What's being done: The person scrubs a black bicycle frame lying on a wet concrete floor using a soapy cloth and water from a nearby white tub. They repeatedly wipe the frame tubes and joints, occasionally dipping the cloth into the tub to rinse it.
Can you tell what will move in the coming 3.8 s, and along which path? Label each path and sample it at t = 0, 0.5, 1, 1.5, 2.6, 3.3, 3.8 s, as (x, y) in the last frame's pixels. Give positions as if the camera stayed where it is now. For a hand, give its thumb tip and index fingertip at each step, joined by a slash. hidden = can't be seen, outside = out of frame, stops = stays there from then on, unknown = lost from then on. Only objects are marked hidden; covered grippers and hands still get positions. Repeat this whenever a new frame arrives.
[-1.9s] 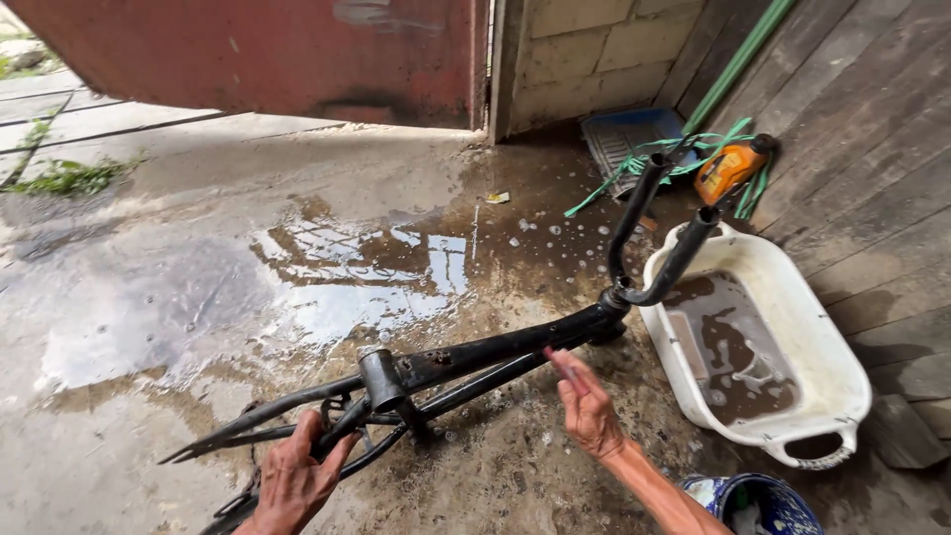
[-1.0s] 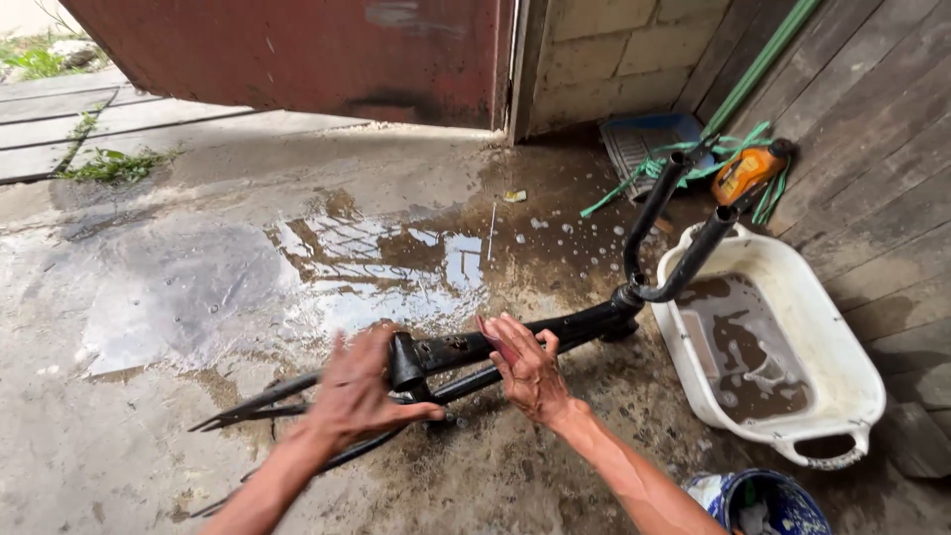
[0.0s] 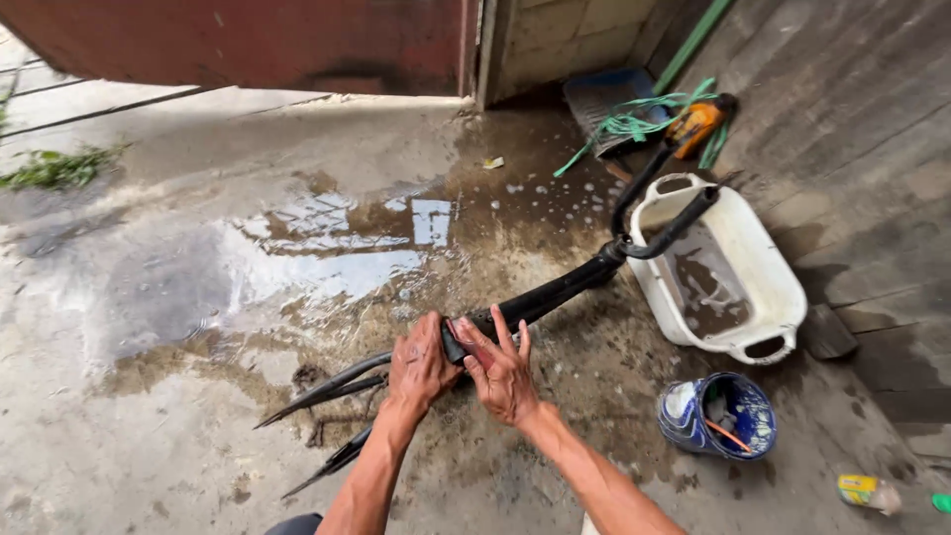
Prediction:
small reddish scrubbing cloth: (459, 333) (457, 322) (478, 328) (466, 338) (502, 300) hidden hidden
left hand: (461, 358)/(433, 308) (455, 350)/(437, 312) (467, 362)/(440, 314) (458, 355)/(436, 315) (476, 364)/(433, 313) (475, 369)/(438, 323) (473, 370)/(439, 327)
right hand: (466, 352)/(454, 323) (467, 344)/(459, 318) (479, 344)/(470, 318) (478, 355)/(468, 327) (521, 287)/(495, 295) (514, 310)/(502, 298) (518, 315)/(501, 309)

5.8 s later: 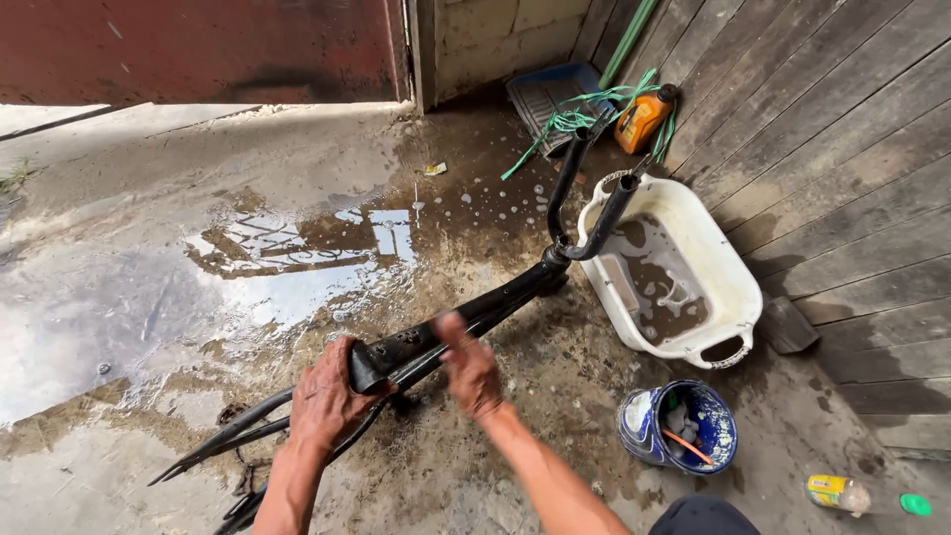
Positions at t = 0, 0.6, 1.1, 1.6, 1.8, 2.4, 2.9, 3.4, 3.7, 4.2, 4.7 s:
black bicycle frame: (431, 333) (448, 340) (449, 340) (440, 332) (439, 329) (440, 331) (444, 332) (432, 328) (435, 318) (440, 315) (445, 335)
small reddish scrubbing cloth: hidden (494, 299) (518, 289) (535, 277) (517, 294) (519, 276) (516, 282) (438, 328) (448, 316) (425, 321) (455, 313)
left hand: (396, 392)/(354, 354) (408, 397)/(366, 357) (406, 402)/(360, 355) (396, 395)/(353, 350) (390, 391)/(347, 350) (397, 392)/(350, 344) (402, 392)/(356, 347) (389, 378)/(352, 341) (386, 374)/(347, 334) (387, 377)/(347, 332) (401, 395)/(361, 357)
right hand: (454, 344)/(453, 306) (511, 304)/(504, 290) (525, 298)/(522, 267) (521, 298)/(527, 269) (524, 309)/(525, 276) (523, 280)/(511, 272) (523, 288)/(511, 272) (456, 343)/(456, 307) (461, 332)/(460, 299) (445, 344)/(441, 316) (456, 328)/(448, 302)

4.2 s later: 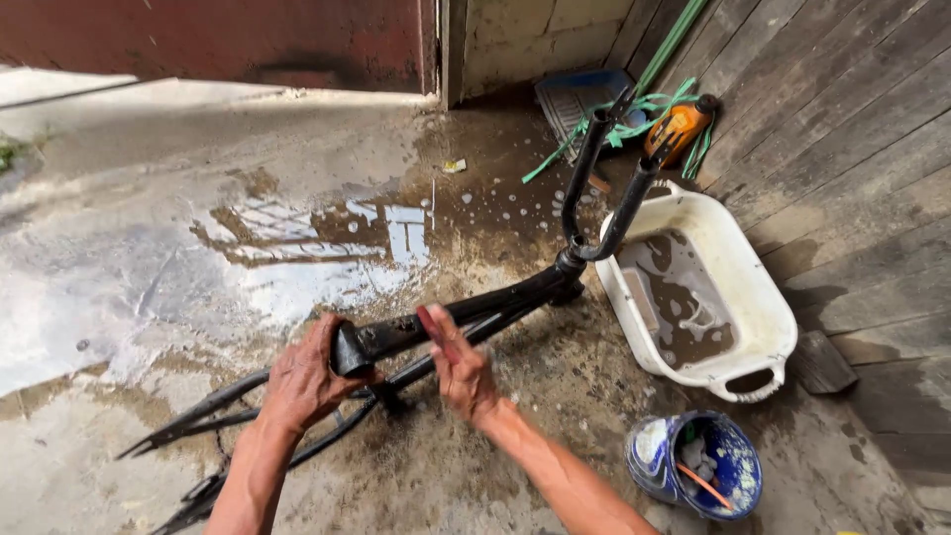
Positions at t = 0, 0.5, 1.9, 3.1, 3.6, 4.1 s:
black bicycle frame: (446, 317) (449, 338) stops
small reddish scrubbing cloth: (429, 322) (462, 315) (394, 345) (389, 356) (448, 337) (404, 368)
left hand: (382, 378)/(346, 326) (396, 398)/(358, 353) (400, 407)/(367, 357) (385, 398)/(361, 352) (404, 401)/(366, 352) (400, 397)/(362, 355)
right hand: (448, 348)/(447, 319) (461, 331)/(456, 303) (402, 378)/(388, 341) (400, 376)/(382, 340) (452, 362)/(442, 328) (420, 395)/(401, 360)

